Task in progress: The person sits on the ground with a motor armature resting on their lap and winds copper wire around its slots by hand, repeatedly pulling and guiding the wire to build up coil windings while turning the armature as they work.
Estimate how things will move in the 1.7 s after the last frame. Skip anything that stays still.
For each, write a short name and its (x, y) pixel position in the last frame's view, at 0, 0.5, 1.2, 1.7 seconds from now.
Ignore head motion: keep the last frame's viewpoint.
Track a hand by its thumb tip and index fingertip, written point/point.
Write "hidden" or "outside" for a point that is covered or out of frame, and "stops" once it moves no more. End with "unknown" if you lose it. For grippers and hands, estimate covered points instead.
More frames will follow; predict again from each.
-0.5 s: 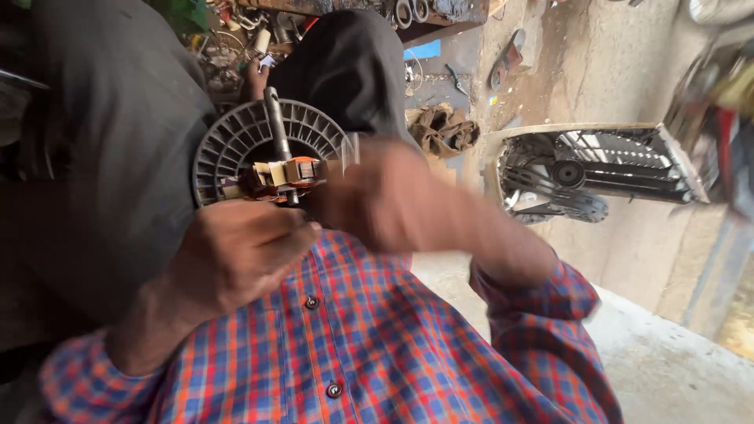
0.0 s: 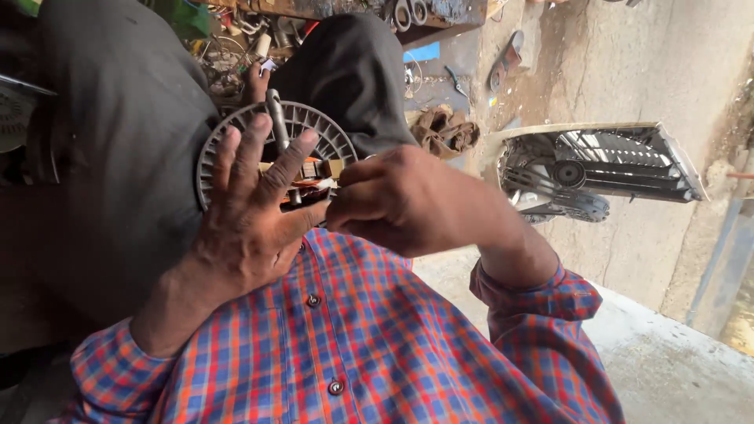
small blue and white tool: hidden hidden (355, 182) (411, 59)
left hand: (310, 213)/(319, 205) (306, 172)/(290, 169) (322, 224)/(320, 207) (354, 120)/(327, 103)
right hand: (352, 227)/(349, 217) (300, 57)/(304, 47) (337, 250)/(314, 233) (367, 53)/(371, 47)

